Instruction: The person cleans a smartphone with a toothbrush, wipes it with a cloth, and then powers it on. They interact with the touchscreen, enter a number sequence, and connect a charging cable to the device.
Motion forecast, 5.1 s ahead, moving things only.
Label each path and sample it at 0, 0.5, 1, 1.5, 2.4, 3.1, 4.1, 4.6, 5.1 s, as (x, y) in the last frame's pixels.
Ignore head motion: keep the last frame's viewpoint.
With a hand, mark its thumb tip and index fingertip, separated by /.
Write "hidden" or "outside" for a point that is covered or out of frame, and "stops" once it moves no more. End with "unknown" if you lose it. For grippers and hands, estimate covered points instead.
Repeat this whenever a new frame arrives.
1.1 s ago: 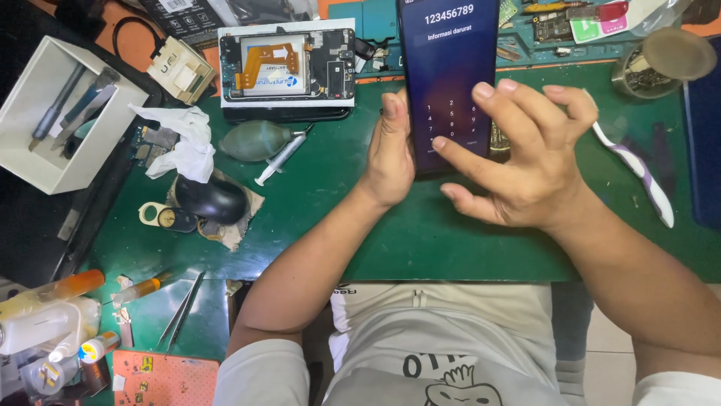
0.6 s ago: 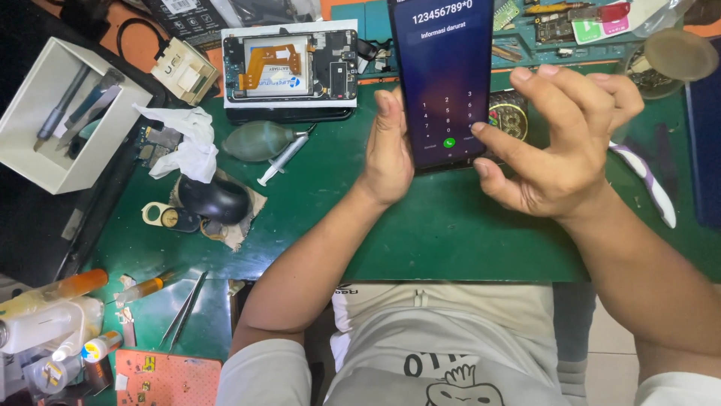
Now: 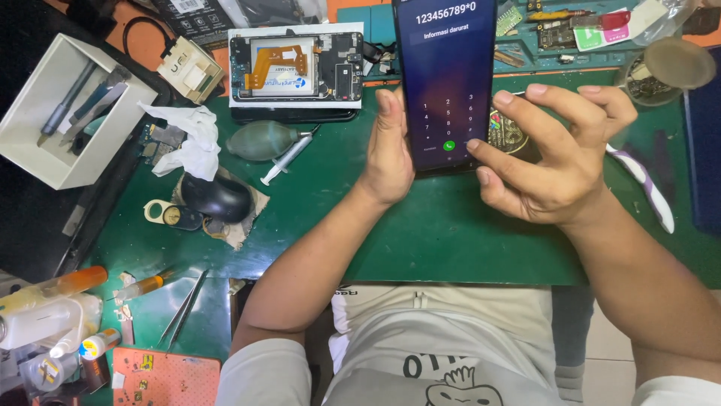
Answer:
smartphone with lit screen: (446, 74) (447, 76) (451, 78) (452, 65) (485, 79) (487, 99) (467, 97) (436, 104) (436, 108)
braided multi-head charging cable with blue LED meter: hidden hidden hidden outside outside (668, 246) (645, 305) (596, 313) (571, 309)
left hand: (381, 92)/(448, 72) (381, 92)/(447, 75) (436, 106)/(441, 103) (441, 111)/(456, 71) (475, 160)/(478, 91) (457, 165)/(493, 114) (414, 142)/(507, 98) (372, 111)/(477, 83) (376, 109)/(480, 85)
right hand: (485, 170)/(469, 147) (465, 190)/(450, 168) (559, 255)/(539, 225) outside (705, 271)/(679, 265) (563, 236)/(559, 222) (526, 246)/(532, 235) (489, 237)/(501, 225) (464, 236)/(472, 225)

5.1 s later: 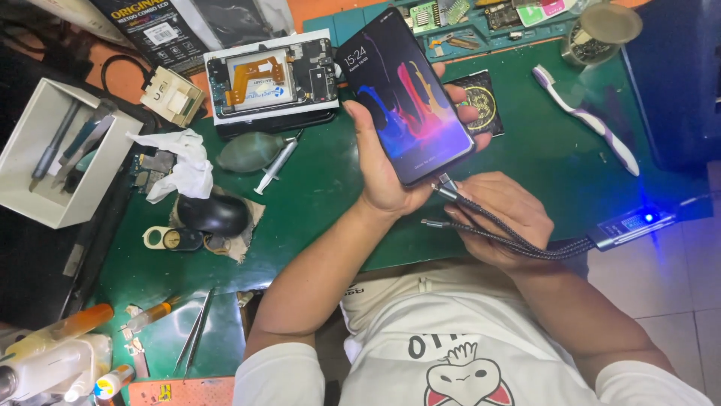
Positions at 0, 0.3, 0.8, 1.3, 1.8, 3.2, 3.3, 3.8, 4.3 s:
smartphone with lit screen: (404, 97) (397, 94) (390, 98) (371, 102) (377, 113) (403, 98) (426, 96) (475, 116) (452, 125)
braided multi-head charging cable with blue LED meter: (554, 253) (553, 250) (548, 250) (547, 214) (539, 213) (552, 203) (567, 207) (620, 177) (636, 122)
left hand: (351, 106)/(440, 71) (350, 115)/(432, 68) (362, 139)/(438, 73) (353, 161)/(424, 70) (372, 174)/(433, 78) (387, 145)/(456, 73) (425, 130)/(473, 82) (467, 174)/(489, 152) (398, 91)/(391, 51)
right hand: (450, 208)/(456, 197) (451, 206)/(456, 192) (453, 206)/(456, 194) (433, 219)/(438, 209) (471, 195)/(486, 192) (457, 188)/(466, 188) (466, 184)/(481, 178) (482, 179)/(529, 118) (484, 169)/(489, 95)

